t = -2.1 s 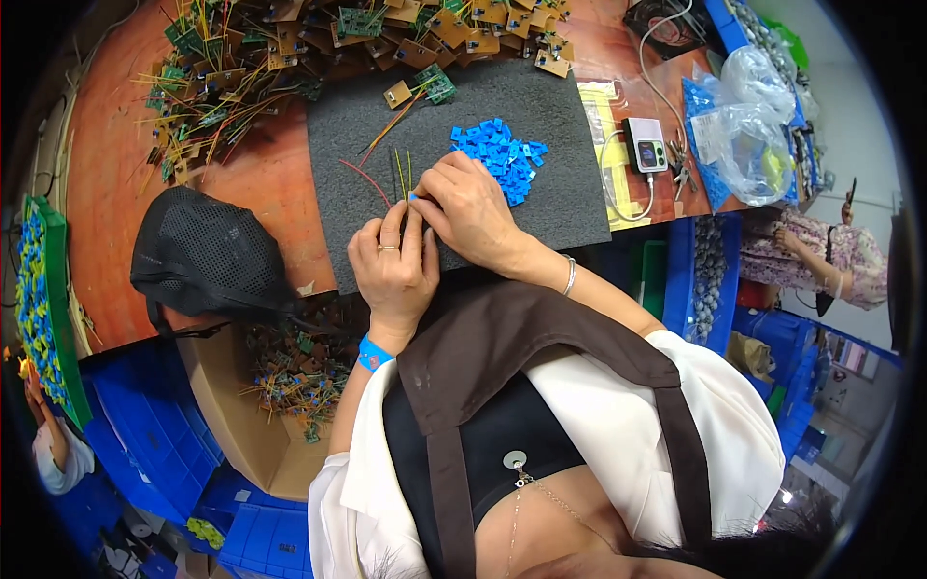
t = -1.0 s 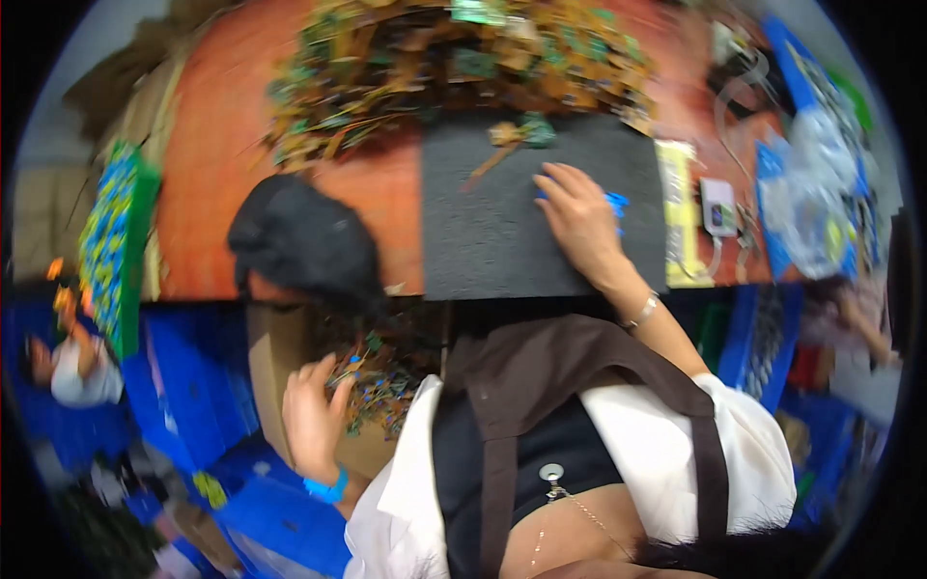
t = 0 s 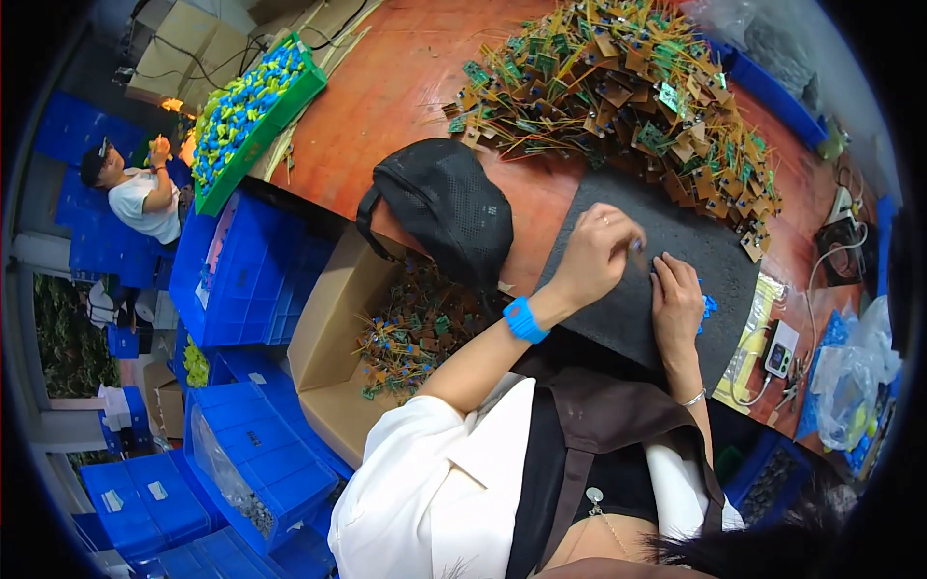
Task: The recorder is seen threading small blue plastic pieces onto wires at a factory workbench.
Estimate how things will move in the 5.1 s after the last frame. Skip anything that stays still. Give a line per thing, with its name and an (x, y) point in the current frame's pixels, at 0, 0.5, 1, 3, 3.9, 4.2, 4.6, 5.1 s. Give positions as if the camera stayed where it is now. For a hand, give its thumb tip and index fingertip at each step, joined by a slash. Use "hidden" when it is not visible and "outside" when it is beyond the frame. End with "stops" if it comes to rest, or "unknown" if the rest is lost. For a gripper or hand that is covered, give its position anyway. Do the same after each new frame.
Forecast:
brown and green wired circuit board: (637, 253) (611, 295) (620, 290) (600, 287) (597, 285) (597, 286) (597, 284) (606, 289)
small blue plastic piece: hidden hidden (642, 270) (622, 280) (604, 281) hidden hidden hidden
left hand: (624, 238)/(634, 231) (609, 301)/(638, 288) (605, 321)/(620, 299) (590, 314)/(602, 296) (591, 314)/(604, 294) (590, 314)/(605, 295) (591, 316)/(604, 295) (603, 318)/(615, 291)
right hand: (659, 274)/(663, 259) (654, 275)/(660, 256) (649, 277)/(653, 268) (626, 285)/(631, 279) (607, 287)/(615, 285) (604, 287)/(613, 286) (603, 285)/(612, 286) (615, 289)/(625, 293)

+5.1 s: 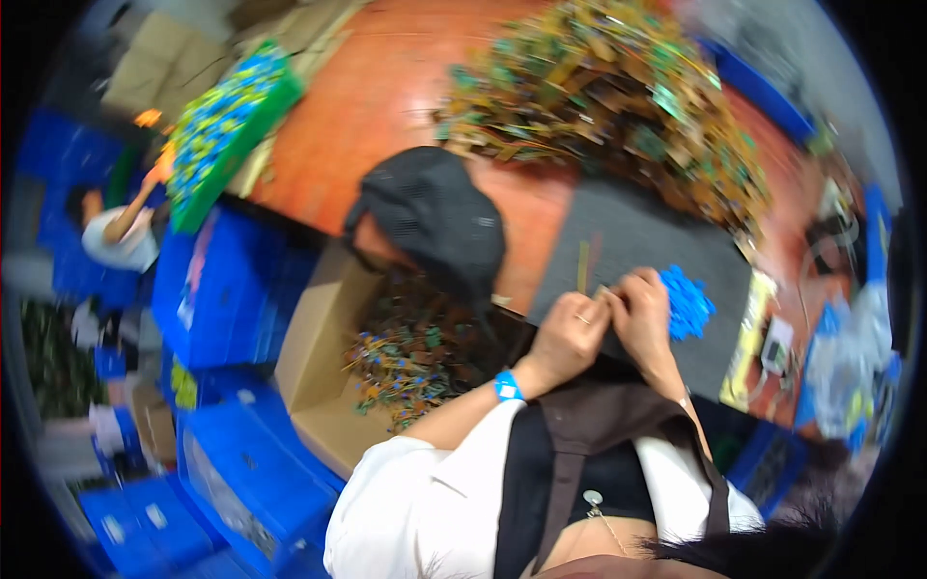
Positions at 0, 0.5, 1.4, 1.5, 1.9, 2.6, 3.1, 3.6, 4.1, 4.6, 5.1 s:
brown and green wired circuit board: (601, 295) (600, 286) (607, 288) (607, 287) (604, 286) (557, 319) (427, 351) hidden hidden hidden hidden
left hand: (599, 324)/(610, 297) (602, 320)/(610, 294) (602, 323)/(611, 296) (602, 325)/(611, 297) (601, 322)/(610, 296) (553, 334)/(562, 317) (417, 326)/(414, 315) (491, 278)/(494, 267) (651, 139)/(648, 93) (627, 127)/(627, 116) (604, 197)/(605, 172)
right hand: (610, 294)/(620, 298) (613, 290)/(615, 279) (615, 290)/(618, 287) (615, 291)/(619, 289) (615, 290)/(619, 287) (605, 295)/(612, 291) (604, 297)/(612, 290) (593, 298)/(601, 289) (617, 287)/(630, 263) stops

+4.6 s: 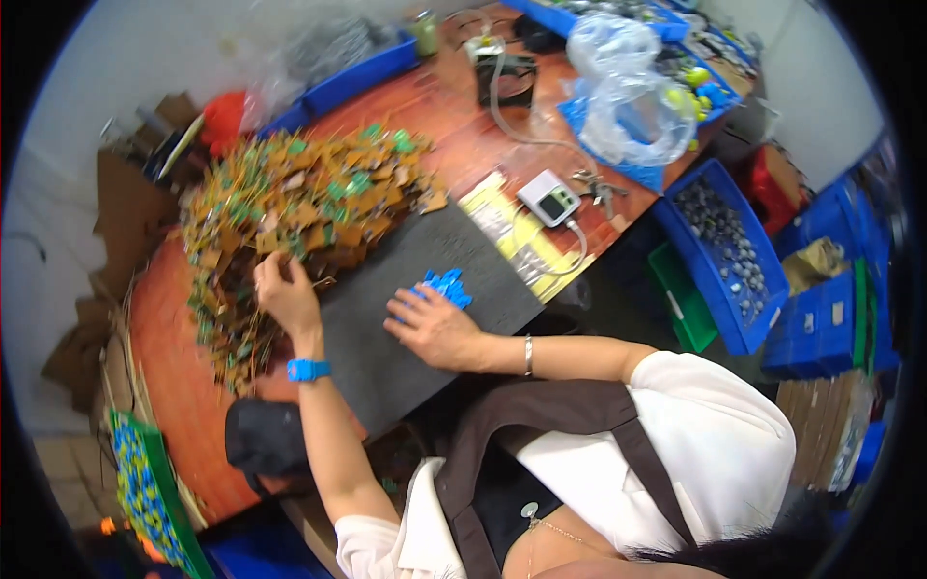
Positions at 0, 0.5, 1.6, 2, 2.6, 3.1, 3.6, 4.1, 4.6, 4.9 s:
brown and green wired circuit board: hidden (340, 292) (376, 370) (386, 371) stops
small blue plastic piece: hidden hidden (402, 324) (404, 330) hidden hidden hidden (387, 367) (369, 420) (359, 451)
left hand: (292, 259)/(284, 253) (342, 304)/(323, 291) (379, 379)/(372, 369) (410, 375)/(384, 371) (418, 384)/(392, 374) (415, 385)/(391, 373) stops
right hand: (411, 340)/(393, 322) (412, 337)/(395, 319) (413, 324)/(405, 315) (415, 326)/(407, 323) (395, 357)/(396, 350) (386, 368)/(389, 360) (388, 368)/(390, 359) (389, 358)/(388, 357) (389, 368)/(391, 358) (389, 371)/(391, 362)

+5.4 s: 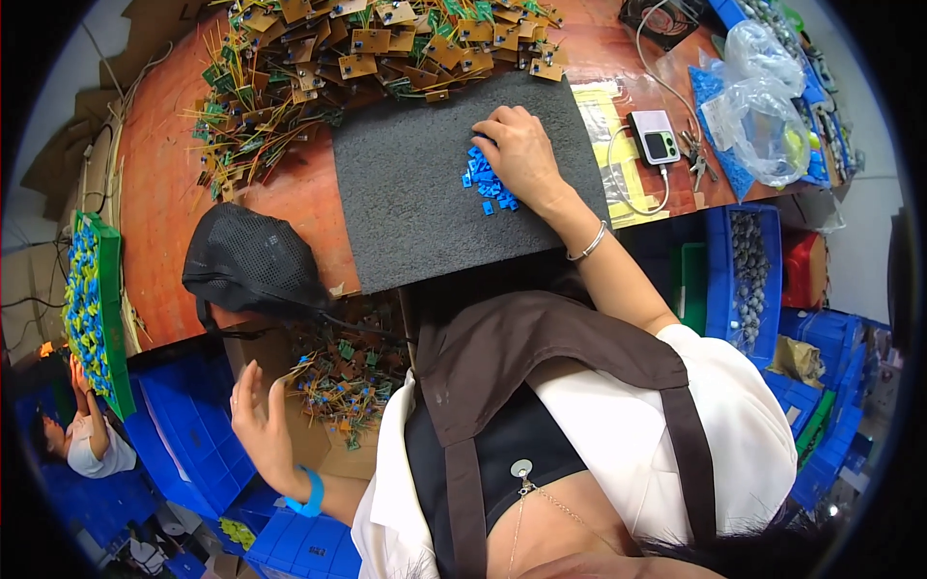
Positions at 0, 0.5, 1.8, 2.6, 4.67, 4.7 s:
brown and green wired circuit board: hidden hidden (393, 223) (415, 228) stops
left hand: (274, 377)/(262, 358) (403, 107)/(378, 78) (406, 241)/(380, 217) (427, 258)/(421, 231) stops
right hand: (480, 140)/(481, 128) (475, 145)/(473, 143) (448, 201)/(444, 193) (436, 214)/(440, 209) (433, 227)/(420, 214) (432, 227)/(420, 214)

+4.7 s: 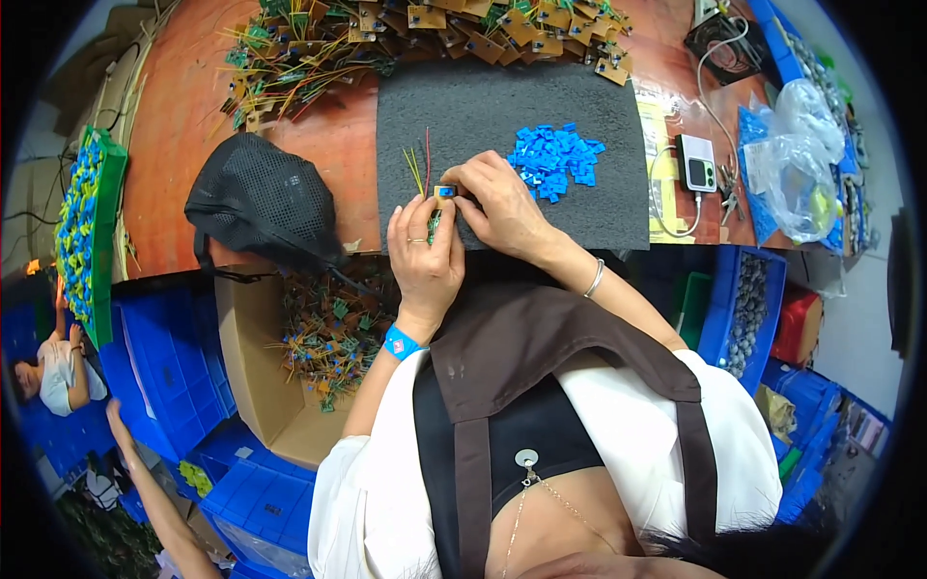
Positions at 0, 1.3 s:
right hand: (463, 198)/(454, 182) (528, 166)/(530, 117)

